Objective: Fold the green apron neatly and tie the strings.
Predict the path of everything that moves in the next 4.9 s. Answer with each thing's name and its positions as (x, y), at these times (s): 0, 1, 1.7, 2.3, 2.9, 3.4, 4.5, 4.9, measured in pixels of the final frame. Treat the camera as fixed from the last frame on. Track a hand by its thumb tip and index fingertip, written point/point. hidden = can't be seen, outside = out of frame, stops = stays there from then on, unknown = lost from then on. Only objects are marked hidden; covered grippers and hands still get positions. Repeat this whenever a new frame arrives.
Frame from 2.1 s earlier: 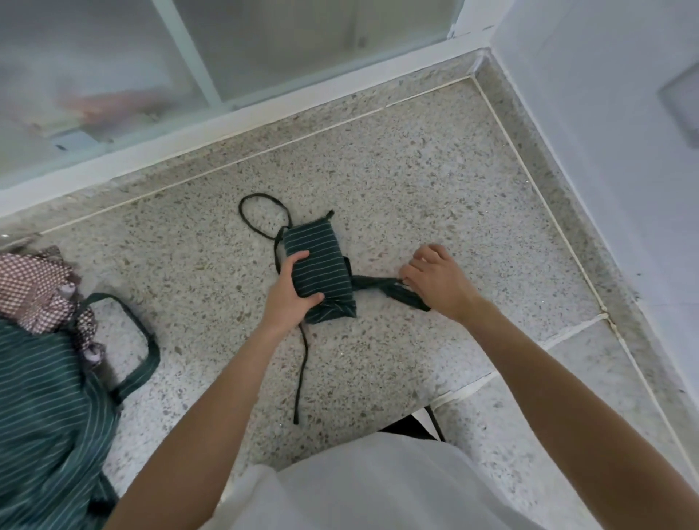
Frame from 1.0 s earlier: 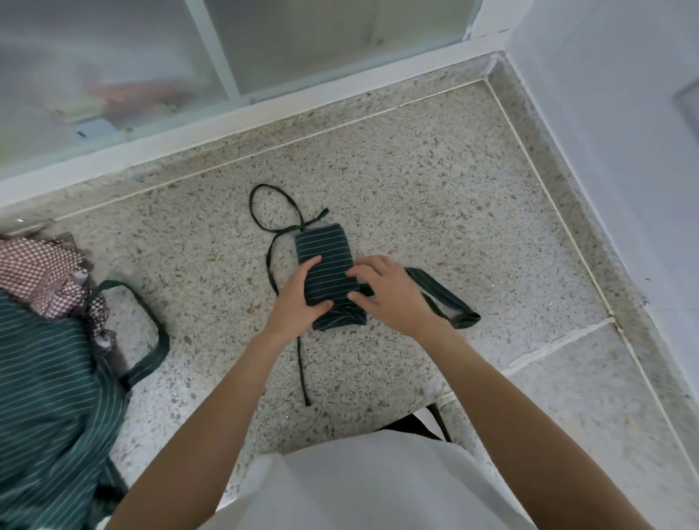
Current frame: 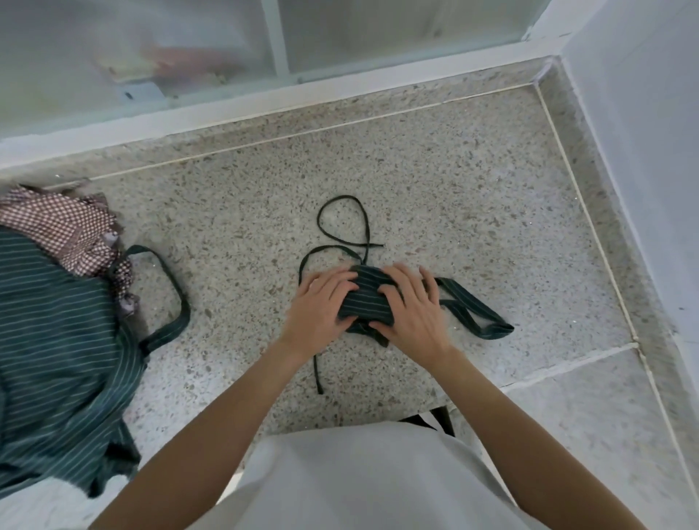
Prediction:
green striped apron: (367, 299) (400, 269) (449, 257) (444, 285) (414, 342) (454, 274) (380, 254) (374, 238)
left hand: (354, 314)/(351, 289) (372, 279)/(380, 248) (327, 310)/(331, 313) (397, 296)/(398, 297) (407, 319)/(400, 303) (403, 318)/(412, 323) (368, 269)/(366, 261) (363, 252)/(365, 243)
right hand: (372, 317)/(384, 289) (394, 294)/(417, 257) (451, 277)/(464, 259) (449, 308)/(466, 283) (425, 339)/(416, 312) (470, 313)/(462, 263) (381, 262)/(391, 244) (374, 245)/(396, 235)

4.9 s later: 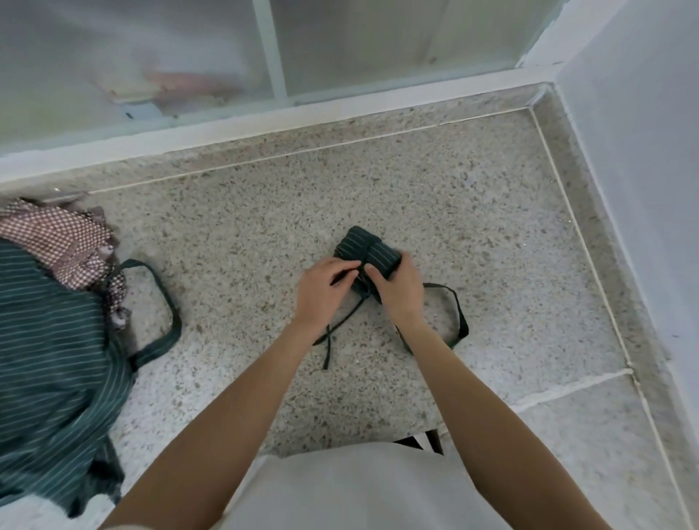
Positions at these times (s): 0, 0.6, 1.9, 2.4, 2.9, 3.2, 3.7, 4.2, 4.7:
green striped apron: (367, 258) (366, 241) (344, 290) (342, 300) (335, 306) (333, 302) (332, 303) (343, 316) (343, 314)
left hand: (356, 272)/(358, 262) (353, 291)/(341, 285) (287, 254)/(306, 257) (323, 290)/(320, 287) (315, 297)/(321, 287) (298, 290)/(299, 289) (282, 315)/(282, 309) (297, 308)/(300, 304) (358, 429)/(381, 407)
right hand: (367, 264)/(390, 254) (370, 270)/(364, 265) (323, 273)/(332, 275) (335, 276)/(328, 272) (321, 287)/(316, 283) (324, 288)/(324, 279) (349, 289)/(350, 289) (368, 307)/(369, 307) (436, 430)/(422, 403)

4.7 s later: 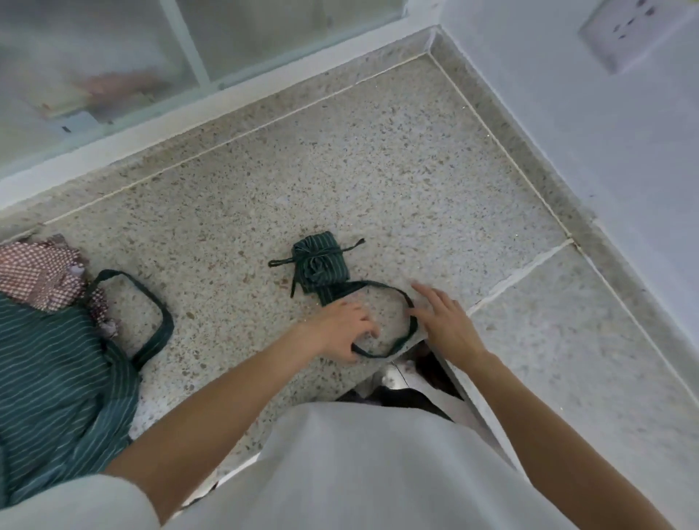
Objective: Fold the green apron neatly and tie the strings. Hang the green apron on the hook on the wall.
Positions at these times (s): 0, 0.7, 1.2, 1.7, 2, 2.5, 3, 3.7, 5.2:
green striped apron: (320, 263) (591, 425) outside outside outside outside outside outside hidden
left hand: (361, 354)/(376, 332) (618, 366)/(636, 360) outside unknown
right hand: (430, 338)/(411, 319) outside outside unknown

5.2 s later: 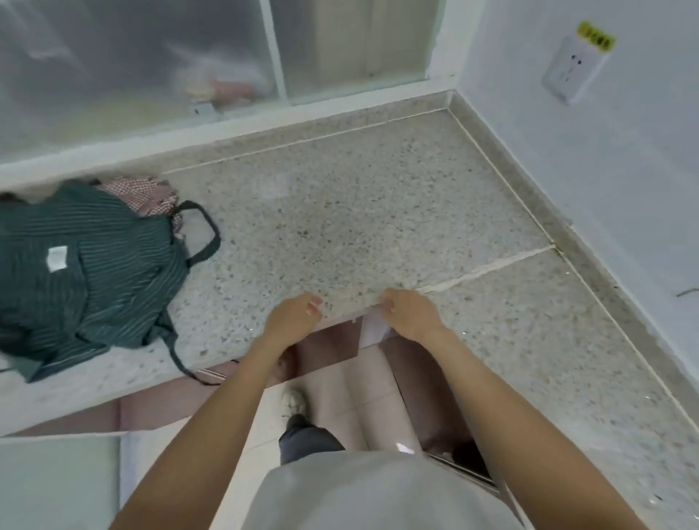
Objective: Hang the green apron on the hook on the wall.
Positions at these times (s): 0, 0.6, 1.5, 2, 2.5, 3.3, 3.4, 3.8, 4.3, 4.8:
green striped apron with label: (87, 279) (87, 279) (94, 270) (137, 254) (309, 266) (354, 224) (347, 196) (320, 60) (334, 160) (333, 182)
left hand: (318, 311)/(322, 304) (126, 303)/(111, 271) (48, 243)/(44, 224) (35, 186)/(35, 174) (237, 218)/(236, 201) (295, 131)/(272, 128) (288, 106)/(263, 104) (274, 17)/outside (282, 154)/(291, 141) (306, 220)/(315, 206)
right hand: (388, 304)/(382, 299) (136, 285)/(137, 240) (134, 190)/(117, 171) (226, 184)/(207, 176) (386, 213)/(387, 222) (400, 117)/(400, 103) (400, 92)/(395, 81) outside (387, 186)/(387, 168) (345, 230)/(312, 212)

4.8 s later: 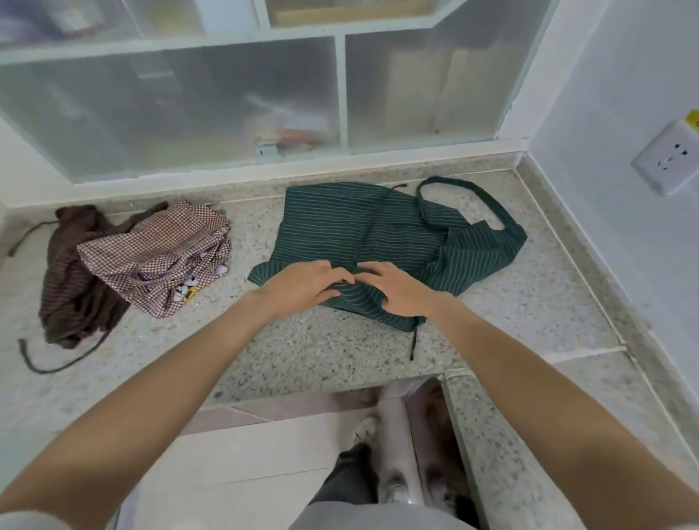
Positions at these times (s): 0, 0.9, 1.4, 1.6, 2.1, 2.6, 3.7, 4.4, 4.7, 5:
green striped apron with label: (377, 246) (360, 261) (379, 317) (377, 339) (380, 321) (361, 283) (338, 216) (330, 159) (320, 160) (320, 160)
left hand: (341, 289)/(354, 274) (296, 349)/(291, 338) (296, 419)/(314, 406) (314, 476)/(315, 444) (328, 290)/(332, 281) (325, 217)/(324, 205) (303, 208)/(300, 202) (307, 212)/(302, 197) (332, 246)/(312, 222) (304, 243)/(289, 219)
right hand: (382, 298)/(351, 274) (429, 322)/(427, 313) (478, 442)/(490, 407) (488, 429)/(493, 413) (416, 285)/(414, 271) (381, 224)/(382, 209) (392, 202)/(400, 196) (402, 197)/(396, 182) (369, 240)/(378, 219) (342, 239)/(357, 217)

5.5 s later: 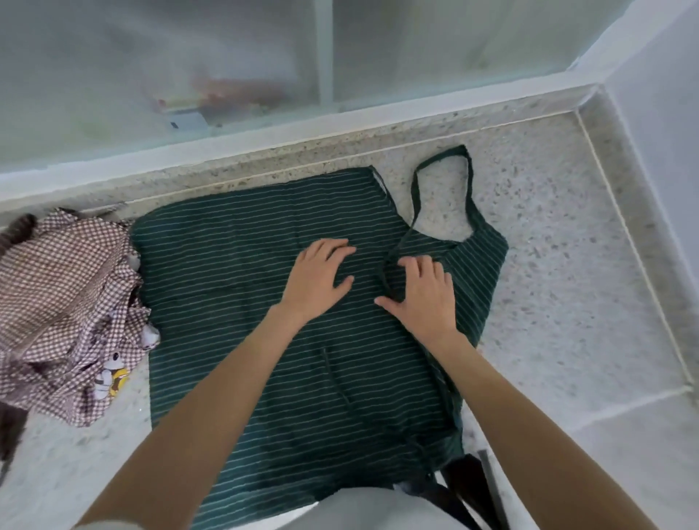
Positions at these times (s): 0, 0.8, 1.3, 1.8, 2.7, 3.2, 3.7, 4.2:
green striped apron with label: (306, 339) (373, 330) (339, 324) (339, 324) (338, 364) (350, 411) (358, 392) (356, 434)
left hand: (353, 275)/(351, 246) (462, 302)/(465, 267) (441, 295)/(446, 273) (360, 326)/(361, 294) (399, 500)/(395, 473) (409, 484)/(394, 462) (390, 518)/(374, 504) outside
right hand: (382, 293)/(402, 267) (565, 336)/(584, 310) (489, 336)/(490, 323) (431, 337)/(433, 315) (439, 473)/(439, 477) (500, 471)/(503, 471) (416, 476)/(410, 472) outside/(466, 529)

